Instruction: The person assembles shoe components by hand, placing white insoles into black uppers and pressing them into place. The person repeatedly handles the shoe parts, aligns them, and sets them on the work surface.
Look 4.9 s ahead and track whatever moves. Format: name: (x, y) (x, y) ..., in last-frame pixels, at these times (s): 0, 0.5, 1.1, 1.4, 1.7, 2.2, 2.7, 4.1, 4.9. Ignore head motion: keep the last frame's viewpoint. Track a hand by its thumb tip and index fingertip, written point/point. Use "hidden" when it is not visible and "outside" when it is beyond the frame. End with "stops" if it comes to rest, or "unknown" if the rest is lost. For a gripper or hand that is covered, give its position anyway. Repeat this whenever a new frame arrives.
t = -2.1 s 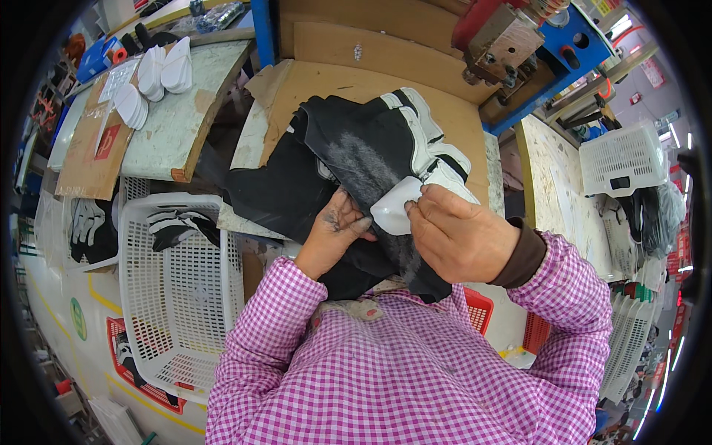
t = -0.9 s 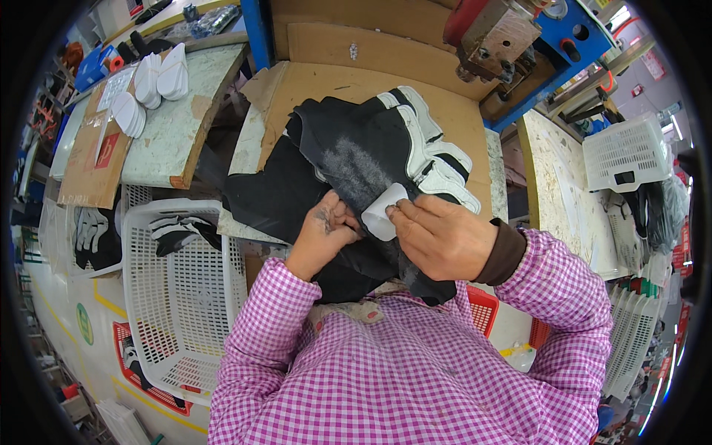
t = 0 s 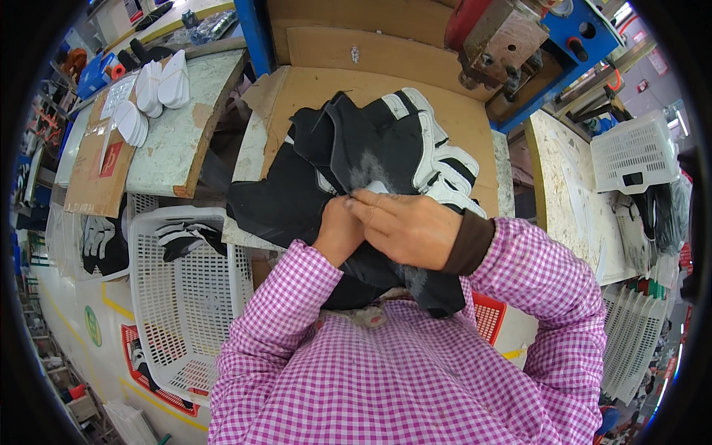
black shoe upper with white collar: (380, 178) (361, 148) (391, 176) (384, 181) (389, 196) (375, 189) (371, 188) (443, 199) (452, 212)
white half-moon insert: (376, 190) (343, 190) (355, 206) (362, 210) (374, 222) (356, 212) (350, 212) (418, 223) (433, 234)
left hand: (372, 209)/(368, 204) (315, 171)/(304, 154) (334, 191)/(325, 171) (341, 200)/(330, 183) (344, 214)/(332, 189) (347, 216)/(343, 203) (328, 220)/(323, 201) (356, 233)/(358, 206) (383, 254)/(380, 227)
right hand: (380, 236)/(369, 221) (469, 232)/(487, 173) (451, 235)/(442, 219) (444, 230)/(444, 221) (438, 239)/(458, 221) (378, 247)/(367, 224) (375, 245)/(362, 224) (430, 256)/(422, 216) (426, 262)/(436, 227)

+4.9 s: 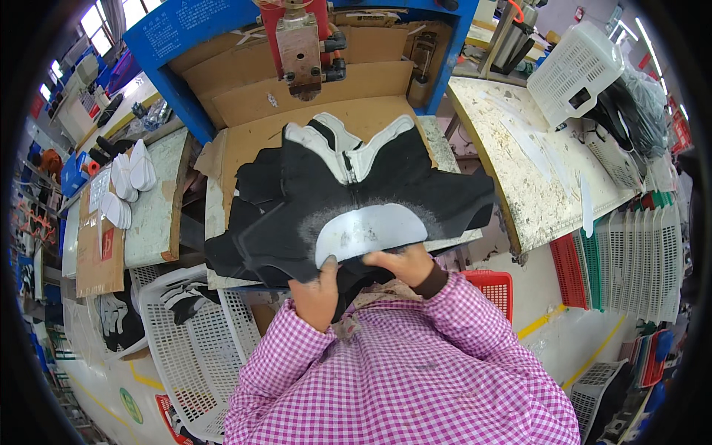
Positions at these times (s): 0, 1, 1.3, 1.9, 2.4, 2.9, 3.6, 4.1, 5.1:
black shoe upper with white collar: (356, 204) (311, 238) (221, 264) (191, 368) (200, 307) (194, 306) (186, 300) stops
white half-moon insert: (369, 230) (284, 266) (247, 281) hidden hidden hidden hidden hidden hidden
black shoe upper with white collar: hidden (300, 199) (300, 199) (300, 199) (300, 199) (320, 203) (318, 227) (271, 167) (385, 152)
left hand: (330, 261)/(320, 239) (347, 301)/(324, 260) (149, 337)/(148, 327) (167, 401)/(152, 381) (214, 302)/(205, 302) (201, 296)/(197, 302) (285, 253)/(277, 217) (250, 200)/(240, 185) (283, 170)/(285, 161)
right hand: (370, 257)/(372, 223) (341, 265)/(319, 231) (282, 266)/(249, 239) (259, 305)/(191, 307) (341, 226)/(316, 200) (343, 187)/(356, 155) (365, 178)/(363, 148) (395, 151)/(386, 142) (491, 167)/(486, 156)

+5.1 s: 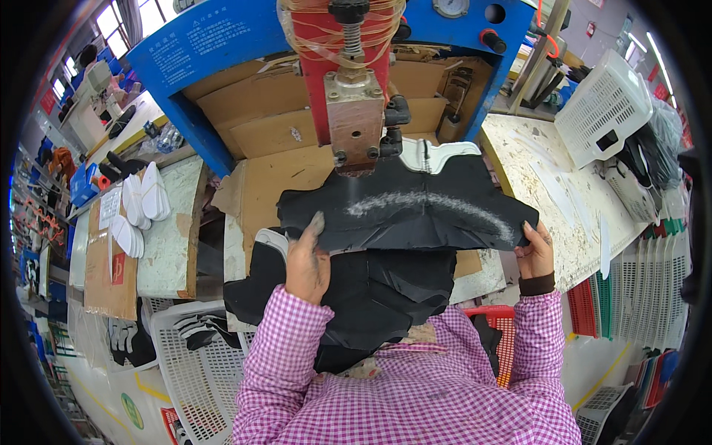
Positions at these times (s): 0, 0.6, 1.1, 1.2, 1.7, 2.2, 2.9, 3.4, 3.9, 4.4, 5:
black shoe upper with white collar: (421, 208) (385, 204) (348, 208) (307, 205) (405, 187) (330, 212) (349, 273) stops
white half-moon insert: (111, 254) (111, 254) (111, 254) (111, 254) (111, 254) (111, 254) (111, 254) (113, 254) (99, 254) (235, 261) (347, 248)
left hand: (311, 223)/(313, 210) (291, 215)/(291, 202) (246, 230)/(244, 215) (207, 235)/(210, 222) (296, 196)/(290, 184) (217, 243)/(217, 227) (132, 276)/(125, 279) (116, 254)/(116, 252) (99, 286)/(99, 273) (213, 300)/(228, 273) (275, 279)/(281, 271)
right hand: (522, 222)/(518, 208) (494, 214)/(491, 200) (464, 212)/(457, 198) (429, 196)/(421, 183) (515, 197)/(510, 184) (451, 198)/(445, 181) (505, 229)/(506, 219) (537, 216)/(537, 215) (515, 223)/(516, 212) (326, 293)/(298, 294) (431, 248)/(438, 244)

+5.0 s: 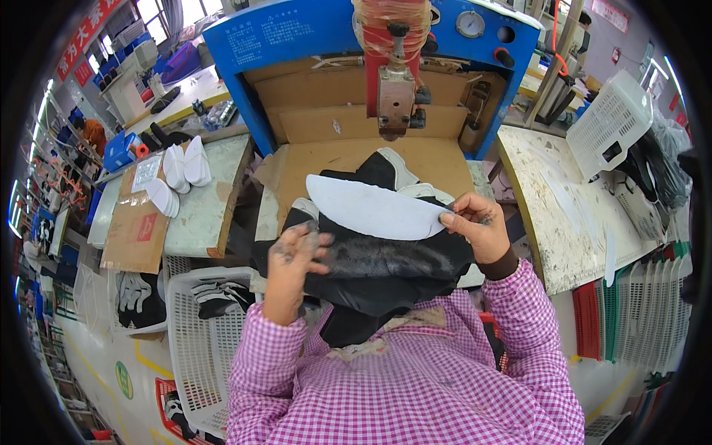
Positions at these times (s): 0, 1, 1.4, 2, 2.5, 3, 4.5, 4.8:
black shoe upper with white collar: (378, 254) (378, 254) (378, 254) (378, 254) (372, 228) (368, 228) (363, 217) (363, 215)
white half-moon insert: (376, 210) (377, 291) (374, 284) (449, 228) (424, 258) (417, 267) (366, 234) (365, 236)
left hand: (311, 230)/(315, 228) (367, 272)/(383, 253) (362, 251)/(380, 243) (347, 289)/(356, 287) (355, 264)/(348, 249) (373, 261)/(353, 240) (362, 261)/(357, 244) (363, 250)/(364, 226)
right hand: (445, 217)/(451, 215) (412, 273)/(415, 260) (406, 266)/(407, 257) (474, 228)/(475, 229) (451, 253)/(453, 253) (446, 259)/(449, 255) (405, 257)/(399, 249) (404, 259)/(399, 254)

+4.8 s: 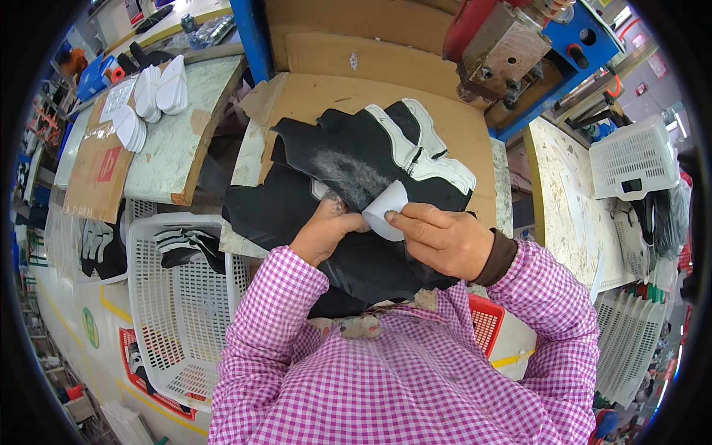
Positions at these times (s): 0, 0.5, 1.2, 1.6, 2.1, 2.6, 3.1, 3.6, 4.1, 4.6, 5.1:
black shoe upper with white collar: (373, 176) (379, 165) (379, 162) (382, 158) (390, 160) (400, 193) (390, 203) (388, 202) (387, 200) (391, 203) (398, 215)
white half-moon insert: (385, 211) (382, 198) (378, 182) (367, 193) (345, 197) (356, 217) (364, 230) (358, 225) (347, 226) (347, 222) (357, 217)
left hand: (367, 220)/(372, 189) (366, 214)/(362, 203) (366, 201)/(361, 193) (365, 193)/(360, 184) (313, 173)/(296, 152) (332, 201)/(315, 176) (333, 217)/(322, 200) (348, 231)/(345, 214) (333, 235)/(326, 214) (316, 223)/(315, 202) (365, 266)/(356, 221)
right hand: (421, 245)/(417, 238) (391, 235)/(387, 226) (389, 230)/(381, 220) (407, 253)/(404, 244) (493, 233)/(471, 205) (461, 246)/(459, 231) (459, 249)/(470, 227) (382, 256)/(369, 233) (377, 257)/(367, 235) (372, 250)/(362, 228) (372, 257)/(358, 233)

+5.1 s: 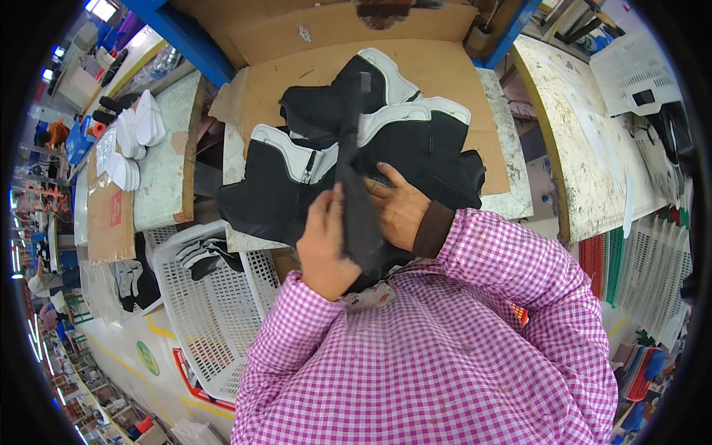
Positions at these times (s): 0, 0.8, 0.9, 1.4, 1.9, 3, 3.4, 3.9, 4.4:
black shoe upper with white collar: (362, 178) (345, 130) (371, 138) (393, 150) (393, 152) (373, 163) (415, 148) (366, 157) (260, 208)
white half-moon insert: (339, 187) (349, 174) (379, 179) (400, 188) (406, 189) (381, 190) (412, 169) (372, 187) (291, 240)
left hand: (363, 235)/(340, 192) (279, 216)/(278, 188) (313, 214)/(300, 182) (386, 232)/(373, 194) (372, 227)/(375, 220) (338, 215)/(342, 193) (332, 178)/(365, 169) (330, 211)/(334, 242) (167, 328)/(166, 313)
right hand: (371, 223)/(352, 202) (426, 273)/(404, 219) (437, 221)/(423, 173) (417, 185)/(426, 156) (433, 181)/(427, 165) (426, 169)/(424, 160) (484, 138)/(468, 130) (413, 180)/(415, 160) (358, 231)/(343, 196)

